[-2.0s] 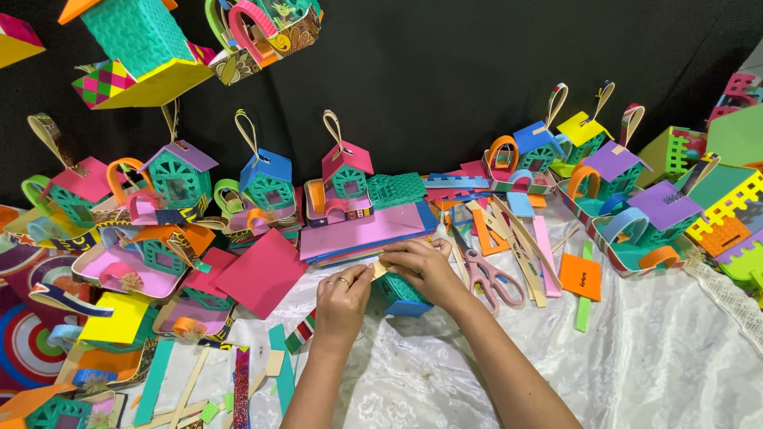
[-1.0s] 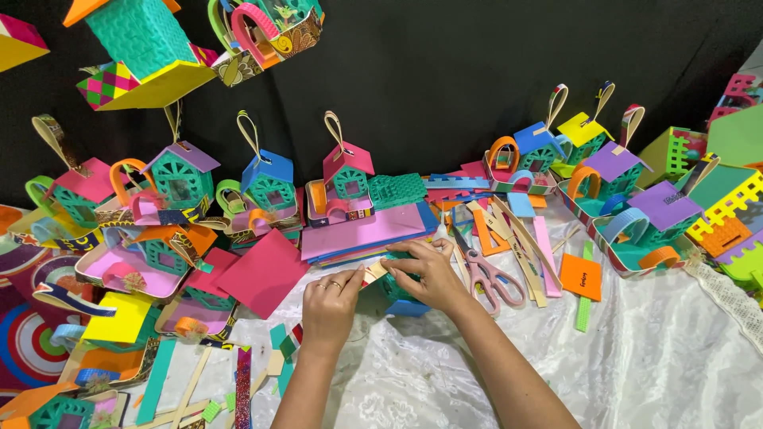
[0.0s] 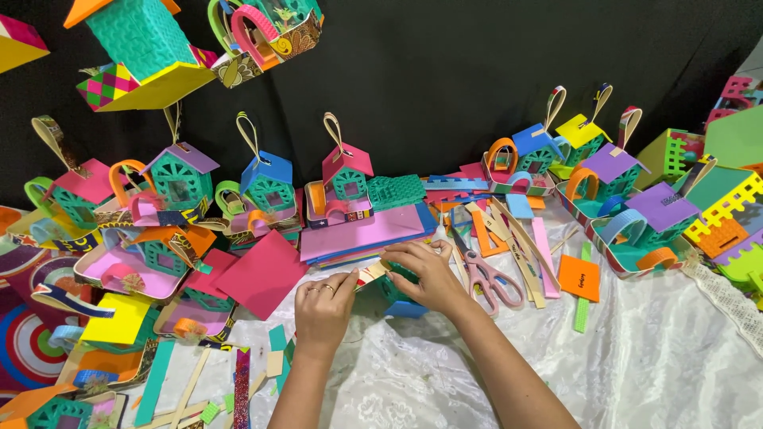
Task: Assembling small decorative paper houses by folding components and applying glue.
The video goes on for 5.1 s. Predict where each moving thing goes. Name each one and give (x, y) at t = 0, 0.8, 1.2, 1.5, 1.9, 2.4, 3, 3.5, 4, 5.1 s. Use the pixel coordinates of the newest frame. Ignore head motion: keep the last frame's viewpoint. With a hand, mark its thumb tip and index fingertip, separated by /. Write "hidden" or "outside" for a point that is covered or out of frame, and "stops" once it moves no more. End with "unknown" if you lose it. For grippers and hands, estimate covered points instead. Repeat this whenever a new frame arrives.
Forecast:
teal paper house with blue roof and green base: (403, 293) (406, 290) (405, 290) (404, 290) (404, 283) (380, 257) (385, 279) stops
long cream strip with striped face: (293, 338) (299, 335) (299, 327) (298, 327) (300, 329) (332, 267) (374, 361) (373, 362) (374, 359) (372, 354)
left hand: (351, 283)/(358, 274) (376, 282)/(380, 268) (376, 280)/(385, 271) (373, 282)/(386, 271) (373, 284)/(386, 269) (347, 279)/(341, 249) (365, 308)/(364, 298) (374, 306)/(369, 294) (371, 306)/(363, 285) (361, 304)/(347, 273)
right hand: (389, 272)/(380, 257) (395, 265)/(391, 252) (397, 266)/(389, 260) (400, 263)/(389, 257) (406, 251)/(397, 239) (441, 248)/(424, 235) (404, 290)/(400, 271) stops

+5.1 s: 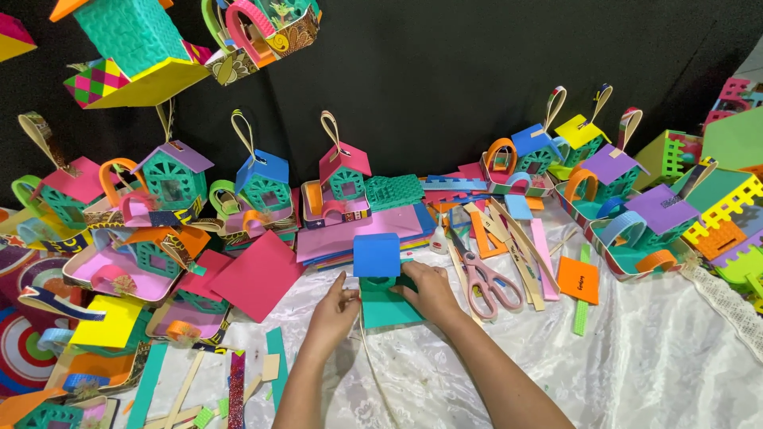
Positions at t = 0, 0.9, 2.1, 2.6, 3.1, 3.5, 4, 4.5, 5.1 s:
teal paper house with blue roof and green base: (381, 279) (358, 269) (349, 265) (348, 265) (360, 272) (349, 271) (360, 269) stops
long cream strip with striped face: (368, 357) (413, 236) (387, 214) (290, 283) (287, 282) (274, 295) (290, 284) stops
small white glue bottle: (440, 238) (440, 238) (440, 238) (440, 238) (440, 238) (432, 227) (444, 225) (438, 229) (424, 234)
left hand: (357, 307)/(344, 275) (359, 289)/(339, 275) (372, 286)/(369, 278) (368, 288)/(363, 261) (366, 289)/(356, 262) (357, 282)/(345, 258) (366, 287)/(362, 260) stops
right hand: (398, 288)/(397, 277) (412, 253)/(403, 253) (378, 271)/(375, 264) (376, 275)/(366, 265) (438, 245)/(443, 231) (433, 237)/(434, 220) (447, 224)/(452, 212) (444, 221)/(447, 194) (430, 227)/(431, 197)

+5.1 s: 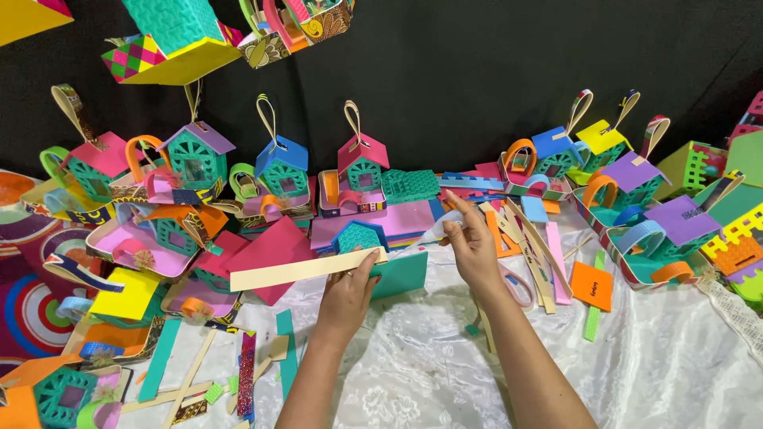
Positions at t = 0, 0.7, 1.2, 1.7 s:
small white glue bottle: (442, 228) (442, 228) (446, 227) (461, 221)
right hand: (448, 221)/(451, 191) (448, 222)/(449, 193) (452, 221)/(453, 193) (467, 213)/(471, 188)

